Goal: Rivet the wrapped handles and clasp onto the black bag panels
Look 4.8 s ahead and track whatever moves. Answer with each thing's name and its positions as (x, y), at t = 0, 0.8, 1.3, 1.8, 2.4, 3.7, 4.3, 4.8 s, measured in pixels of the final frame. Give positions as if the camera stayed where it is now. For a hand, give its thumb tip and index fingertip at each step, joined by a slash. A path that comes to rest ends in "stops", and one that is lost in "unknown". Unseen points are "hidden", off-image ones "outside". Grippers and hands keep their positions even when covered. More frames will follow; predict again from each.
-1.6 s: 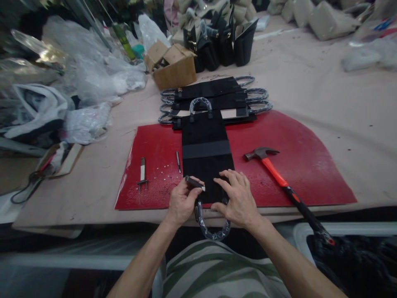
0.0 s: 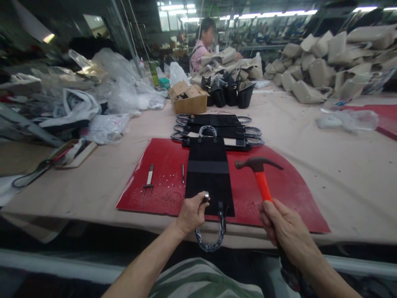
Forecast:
claw hammer with orange and black handle: (269, 203) (301, 209) (268, 206) (265, 205) (265, 205) (265, 209) (268, 215) (264, 209)
right hand: (262, 200)/(264, 214) (273, 208)/(274, 222) (263, 203)/(264, 210) (217, 211)/(218, 199) (218, 209)/(219, 198) (262, 212)/(268, 215) (264, 214)/(270, 227) unknown

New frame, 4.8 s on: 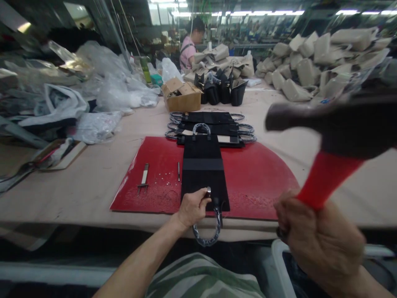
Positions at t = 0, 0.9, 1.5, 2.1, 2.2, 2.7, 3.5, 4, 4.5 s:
claw hammer with orange and black handle: (258, 203) (254, 198) (254, 198) (254, 198) (254, 198) (254, 198) (254, 198) (252, 195) (254, 203)
flat steel slot punch: (208, 192) (208, 195) (170, 172) hidden hidden hidden (164, 178) stops
thin round steel punch: (179, 171) (179, 171) (179, 171) (178, 172) (178, 172) (177, 172) (200, 191) (202, 193) (205, 196)
left hand: (207, 199)/(211, 197) (209, 203)/(213, 201) (170, 176)/(168, 173) (183, 171)/(178, 172) (182, 171)/(178, 171) (177, 175)/(178, 175) (202, 193)/(203, 194) (203, 196)/(205, 197) (205, 199)/(209, 199)

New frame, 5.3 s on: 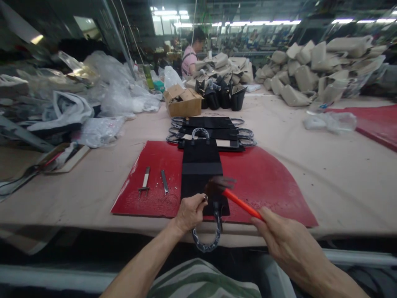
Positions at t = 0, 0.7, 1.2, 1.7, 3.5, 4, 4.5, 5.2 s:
claw hammer with orange and black handle: (262, 218) (260, 199) (260, 197) (260, 197) hidden hidden hidden hidden
thin round steel punch: (205, 199) (207, 197) (188, 188) (173, 177) (176, 172) hidden hidden hidden
black bag panel with wrapped handles: (202, 169) (202, 169) (202, 169) (202, 169) hidden outside outside outside
left hand: (205, 199)/(208, 200) (207, 200)/(209, 199) (190, 183)/(191, 185) (177, 176)/(177, 173) unknown
right hand: (256, 214)/(261, 225) (255, 197)/(256, 198) (215, 209)/(214, 190) (215, 208)/(214, 190) unknown

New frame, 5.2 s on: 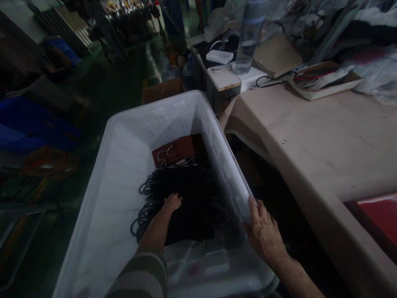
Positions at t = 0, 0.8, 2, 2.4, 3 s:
bunch of black bag panels with handles: (186, 223) (186, 223) (186, 223) (184, 224) (177, 196)
left hand: (182, 198)/(179, 196) (185, 199)/(182, 197) (191, 210)/(186, 205) (182, 223)/(184, 215) (174, 187)/(176, 183)

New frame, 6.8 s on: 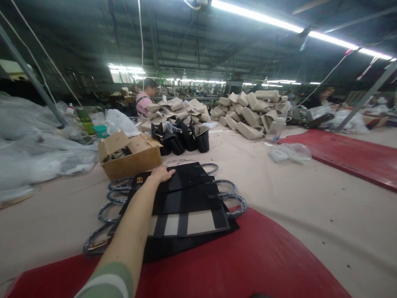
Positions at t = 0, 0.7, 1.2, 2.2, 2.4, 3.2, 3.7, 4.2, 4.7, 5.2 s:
black bag panel with gold clasp: (174, 177) (169, 197) (173, 217) (167, 211) (148, 277) outside outside outside stops
stack of black bag panels: (177, 211) (174, 221) (174, 239) (176, 235) stops
left hand: (174, 169)/(167, 169) (173, 187)/(162, 186) (173, 217)/(163, 207) (134, 211)/(113, 205) outside outside unknown

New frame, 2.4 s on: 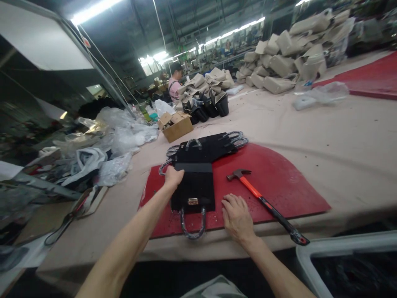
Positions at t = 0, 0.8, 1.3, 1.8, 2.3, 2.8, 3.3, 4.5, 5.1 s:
two-pronged steel punch: (153, 202) (153, 202) (153, 202) (153, 202) (153, 202) (153, 202) (153, 200) (180, 211) (183, 212)
black bag panel with gold clasp: (194, 170) (201, 178) stops
left hand: (182, 169)/(179, 167) (190, 196)/(191, 189) (167, 206)/(167, 201) (167, 217)/(167, 208) (167, 217)/(166, 209) (140, 210)/(141, 209) (158, 203)/(152, 207) (188, 213)/(189, 209) (191, 213)/(190, 210)
right hand: (225, 208)/(221, 201) (218, 213)/(215, 204) (211, 221)/(209, 204) (213, 217)/(211, 203) (216, 213)/(214, 202) (218, 213)/(217, 203) (219, 215)/(217, 204) stops

